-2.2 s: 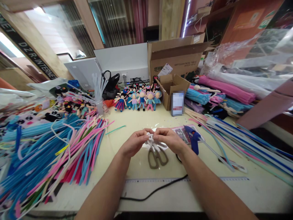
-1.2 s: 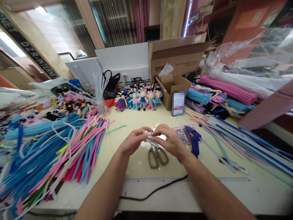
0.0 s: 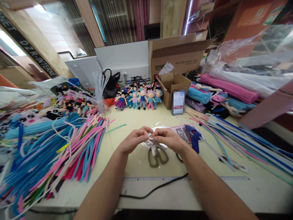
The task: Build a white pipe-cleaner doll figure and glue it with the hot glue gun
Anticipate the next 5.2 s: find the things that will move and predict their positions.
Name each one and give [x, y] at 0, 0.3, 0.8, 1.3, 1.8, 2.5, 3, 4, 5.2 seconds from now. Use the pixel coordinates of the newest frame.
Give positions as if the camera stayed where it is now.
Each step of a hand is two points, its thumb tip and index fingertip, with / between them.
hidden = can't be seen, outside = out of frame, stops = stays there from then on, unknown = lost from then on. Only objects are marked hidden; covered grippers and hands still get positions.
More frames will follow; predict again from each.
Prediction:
white pipe-cleaner doll figure: [151, 138] [151, 139] [151, 139] [150, 134] [150, 133] stops
left hand: [149, 137]/[148, 142] [149, 139]/[148, 143] [148, 138]/[147, 143] [143, 126]/[143, 128] [148, 130]/[149, 134] [148, 133]/[147, 137] [147, 131]/[149, 134] [148, 129]/[148, 132] [146, 129]/[146, 132]
right hand: [152, 138]/[151, 139] [151, 139]/[152, 140] [153, 135]/[153, 137] [154, 132]/[156, 132] [152, 133]/[153, 133] [151, 135]/[154, 136] [150, 135]/[152, 137] [154, 132]/[153, 134] [153, 131]/[152, 134]

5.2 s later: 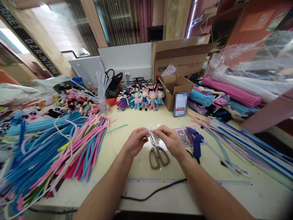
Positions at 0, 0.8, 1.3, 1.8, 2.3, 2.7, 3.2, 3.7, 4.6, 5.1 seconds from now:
white pipe-cleaner doll figure: [151, 133] [151, 136] [152, 133] [160, 127] [154, 126] [150, 127] [150, 128] [150, 129] [152, 126] [152, 131]
left hand: [149, 130]/[148, 133] [148, 133]/[149, 136] [148, 131]/[148, 135] [149, 125]/[150, 121] [148, 126]/[149, 128] [147, 126]/[147, 125] [149, 125]/[145, 128] [147, 126]/[146, 128] [143, 124]/[147, 124] [155, 136]/[153, 129]
right hand: [156, 132]/[155, 135] [154, 136]/[152, 138] [158, 131]/[156, 130] [156, 133]/[153, 131] [153, 134]/[151, 133] [152, 136]/[149, 137] [152, 136]/[150, 138] [154, 132]/[152, 140] [153, 134]/[152, 134] [152, 136]/[151, 133]

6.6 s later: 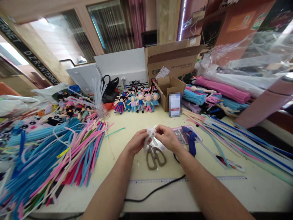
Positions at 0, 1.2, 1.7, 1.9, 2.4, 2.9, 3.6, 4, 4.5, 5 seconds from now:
white pipe-cleaner doll figure: [151, 134] [151, 134] [148, 132] [148, 132] [151, 133] [149, 133] [151, 131] [150, 130] [148, 129] [144, 128]
left hand: [151, 133]/[152, 135] [151, 133]/[152, 135] [149, 130]/[150, 133] [149, 131]/[151, 135] [151, 130]/[152, 135] [150, 130]/[151, 132] [152, 131]/[152, 131] [151, 130]/[151, 130] [148, 129]/[147, 128] [144, 127]/[144, 127]
right hand: [153, 133]/[155, 135] [157, 131]/[153, 132] [159, 126]/[156, 124] [154, 130]/[153, 129] [155, 129]/[155, 131] [154, 129]/[155, 131] [156, 128]/[157, 130] [157, 126]/[156, 130] [161, 124]/[162, 115] [163, 107]/[171, 98]

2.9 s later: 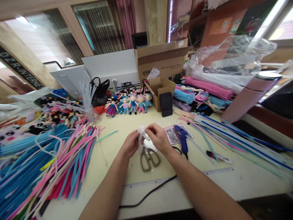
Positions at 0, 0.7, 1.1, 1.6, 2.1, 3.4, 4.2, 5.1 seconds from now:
white pipe-cleaner doll figure: [141, 134] [143, 133] [143, 132] [140, 131] [137, 130] [138, 131] [142, 131] [142, 131]
left hand: [142, 131]/[144, 134] [144, 132]/[144, 132] [143, 132]/[143, 131] [140, 131]/[139, 130] [137, 129]/[136, 129] [139, 132]/[140, 132] [143, 133]/[143, 132] [143, 133]/[143, 133]
right hand: [146, 130]/[147, 132] [148, 129]/[149, 132] [149, 128]/[148, 131] [153, 125]/[154, 116] [155, 108]/[163, 99] [151, 129]/[151, 133] [149, 131]/[152, 132] [149, 130]/[149, 132]

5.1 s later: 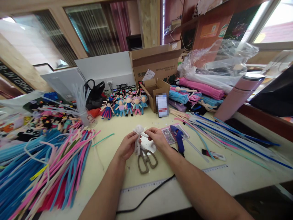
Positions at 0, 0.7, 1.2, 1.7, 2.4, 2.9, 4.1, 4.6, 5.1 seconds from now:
white pipe-cleaner doll figure: [139, 133] [138, 133] [139, 134] [140, 134] [145, 136] stops
left hand: [139, 135]/[139, 135] [139, 135]/[141, 136] [140, 135]/[143, 135] [142, 137]/[140, 137] [146, 138]/[143, 139] [147, 138]/[144, 139] [148, 139]/[142, 140] [149, 140]/[144, 139] [147, 138]/[142, 138]
right hand: [145, 132]/[146, 134] [146, 131]/[147, 133] [147, 131]/[149, 131] [147, 131]/[147, 131] [150, 131]/[148, 131] stops

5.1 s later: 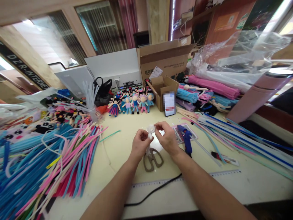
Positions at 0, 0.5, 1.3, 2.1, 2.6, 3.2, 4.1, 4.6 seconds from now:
left hand: [153, 137]/[148, 136] [154, 137]/[150, 136] [155, 139]/[154, 138] [154, 138]/[151, 137] [155, 140]/[151, 138] [155, 139]/[150, 139] [152, 137]/[147, 137] [153, 139]/[147, 139]

